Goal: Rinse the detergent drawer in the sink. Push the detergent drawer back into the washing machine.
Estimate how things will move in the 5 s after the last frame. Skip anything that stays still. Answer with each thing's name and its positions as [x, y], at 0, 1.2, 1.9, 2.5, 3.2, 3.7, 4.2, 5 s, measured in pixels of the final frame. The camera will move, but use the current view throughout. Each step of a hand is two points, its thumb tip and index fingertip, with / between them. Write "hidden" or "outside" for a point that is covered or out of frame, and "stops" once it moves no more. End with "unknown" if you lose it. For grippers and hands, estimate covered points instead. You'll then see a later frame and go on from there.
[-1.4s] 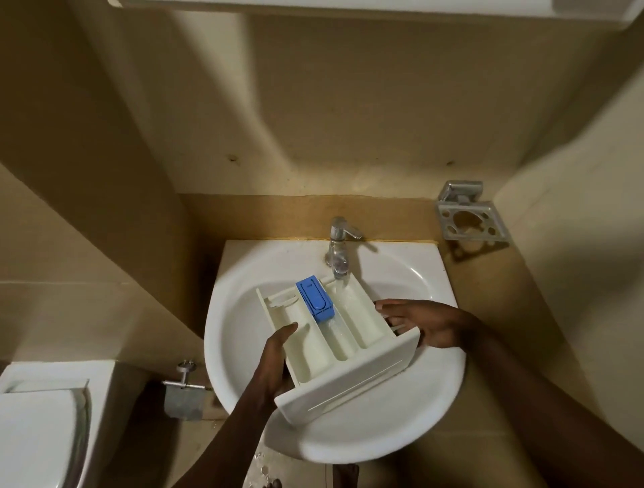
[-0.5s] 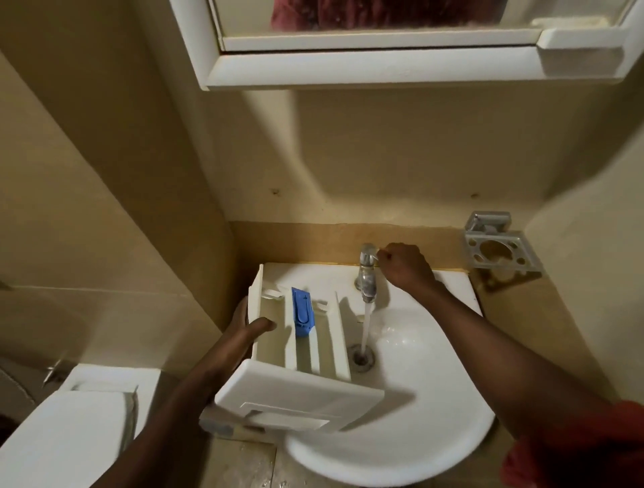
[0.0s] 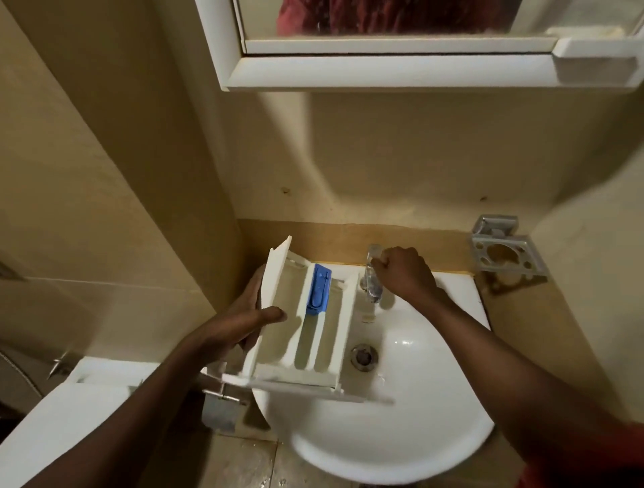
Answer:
white detergent drawer with blue insert: [304, 327] [331, 289] [328, 289] [333, 288] [322, 323] [227, 388] outside hidden
chrome tap handle: [377, 256] hidden hidden hidden hidden [371, 268] [371, 268] hidden
left hand: [290, 315]/[280, 263] [316, 302]/[332, 247] [311, 312]/[336, 262] [292, 292]/[342, 261] [294, 296]/[284, 264] [172, 365]/[186, 345] outside unknown
right hand: [375, 257]/[383, 270] [403, 279]/[404, 262] [400, 290]/[408, 283] [409, 289]/[416, 284] [386, 287]/[393, 236] [259, 356]/[264, 357] [74, 470]/[88, 472] outside

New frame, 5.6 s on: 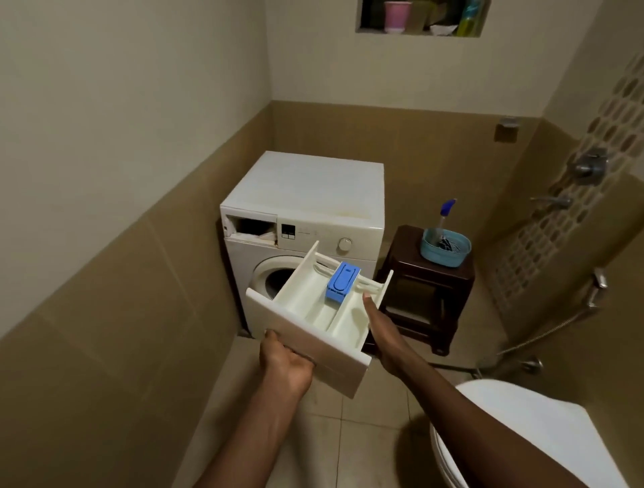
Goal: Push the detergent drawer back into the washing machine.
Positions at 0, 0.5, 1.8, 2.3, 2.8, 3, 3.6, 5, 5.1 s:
white detergent drawer with blue insert: [322, 314] [285, 280] [236, 243] stops
left hand: [274, 327]/[292, 323] [247, 287]/[256, 291] [223, 242]/[222, 259] stops
right hand: [367, 296]/[353, 305] [325, 257]/[321, 266] [257, 247]/[264, 238] [259, 249]/[266, 238] [257, 251]/[265, 240] [257, 248]/[265, 237] stops

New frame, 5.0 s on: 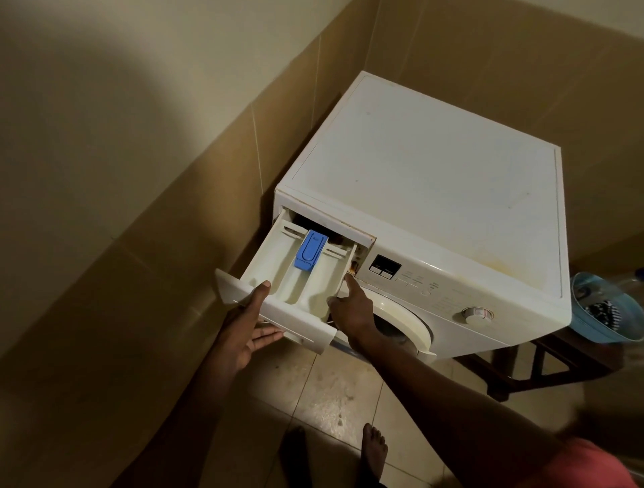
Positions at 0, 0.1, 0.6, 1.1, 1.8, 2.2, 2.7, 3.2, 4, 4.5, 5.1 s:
right hand: [329, 300]/[344, 272] [330, 301]/[344, 272] [333, 304]/[344, 278] [331, 301]/[342, 276] [326, 299]/[335, 279] [341, 278]/[339, 274] stops

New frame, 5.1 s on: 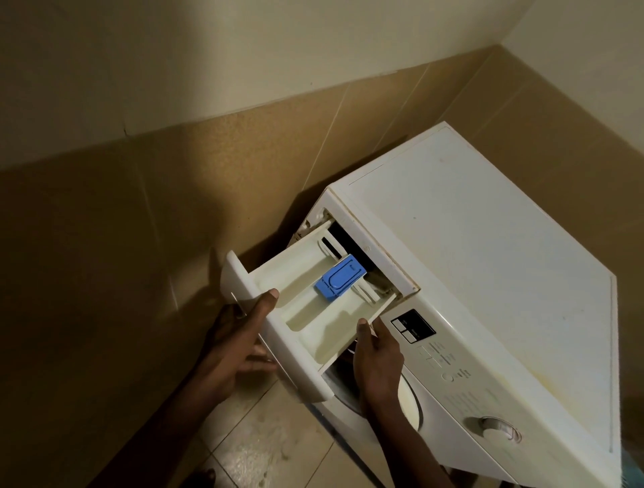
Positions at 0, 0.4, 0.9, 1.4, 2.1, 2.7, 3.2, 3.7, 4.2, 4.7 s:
white detergent drawer with blue insert: [305, 307] [307, 300] [309, 298] [318, 284] [324, 280] [329, 275] [350, 261] [354, 252] stops
left hand: [276, 297]/[258, 296] [282, 288]/[264, 289] [287, 282]/[264, 289] [302, 266]/[275, 272] [315, 260]/[292, 264] [311, 262]/[287, 264] [354, 238]/[333, 244] [360, 233]/[349, 240] [356, 236]/[353, 250] [361, 241]/[362, 249]
right hand: [364, 318]/[356, 313] [366, 311]/[360, 304] [371, 309]/[366, 303] [374, 307]/[364, 304] [379, 304]/[360, 319] [335, 302]/[352, 302] [380, 271]/[409, 254] [385, 262]/[409, 249] [437, 245]/[424, 254] [435, 251]/[428, 259]

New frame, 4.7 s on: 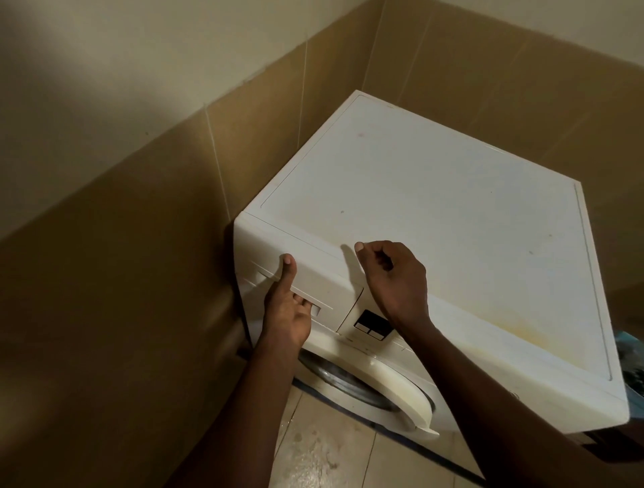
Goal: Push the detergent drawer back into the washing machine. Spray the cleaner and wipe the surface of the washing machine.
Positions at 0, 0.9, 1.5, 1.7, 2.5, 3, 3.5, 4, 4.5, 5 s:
white detergent drawer with blue insert: [295, 276] [272, 308] [264, 325] [268, 317] [287, 281] [292, 274] [292, 277] [292, 284] stops
left hand: [292, 259]/[301, 263] [256, 323]/[264, 309] [226, 342]/[244, 340] [236, 333]/[253, 330] [283, 271]/[293, 274] [290, 262]/[297, 265] [290, 260]/[285, 274] [325, 232]/[304, 229] [530, 228]/[504, 208] outside
right hand: [362, 246]/[362, 254] [362, 244]/[362, 256] [362, 246]/[362, 258] [361, 245]/[361, 257] [360, 246]/[361, 255] [361, 249]/[360, 254] [370, 250]/[363, 255] [420, 296]/[418, 282] [643, 334]/[642, 301] outside

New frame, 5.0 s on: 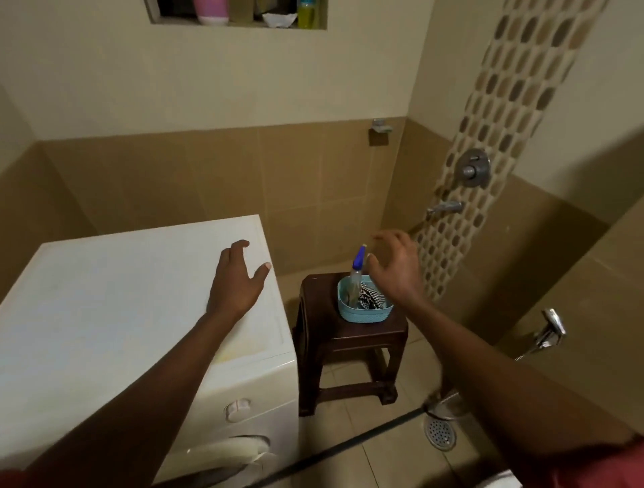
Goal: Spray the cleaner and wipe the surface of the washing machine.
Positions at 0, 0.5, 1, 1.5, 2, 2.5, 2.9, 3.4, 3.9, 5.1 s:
clear spray bottle with blue nozzle: [356, 277] [356, 277] [356, 277] [356, 277] [355, 276] [365, 257] [370, 279] [303, 357] outside outside
black and white checkered cloth: [371, 297] [371, 297] [371, 297] [373, 295] [364, 305] [386, 261] [389, 267] [331, 270] [219, 330] [73, 380]
left hand: [267, 262]/[246, 242] [358, 268]/[329, 244] [372, 270]/[345, 248] [370, 276]/[360, 252] [369, 274]/[362, 263] [371, 244]/[364, 228] [381, 247]/[374, 243] [310, 300]/[305, 298] [128, 406]/[123, 414] outside
right hand: [372, 255]/[375, 236] [424, 267]/[428, 252] [401, 274]/[406, 262] [373, 291]/[379, 276] [365, 296]/[369, 294] [393, 242]/[382, 243] [399, 240]/[389, 245] [347, 241]/[328, 245] [193, 315]/[189, 316] [0, 394]/[4, 372]

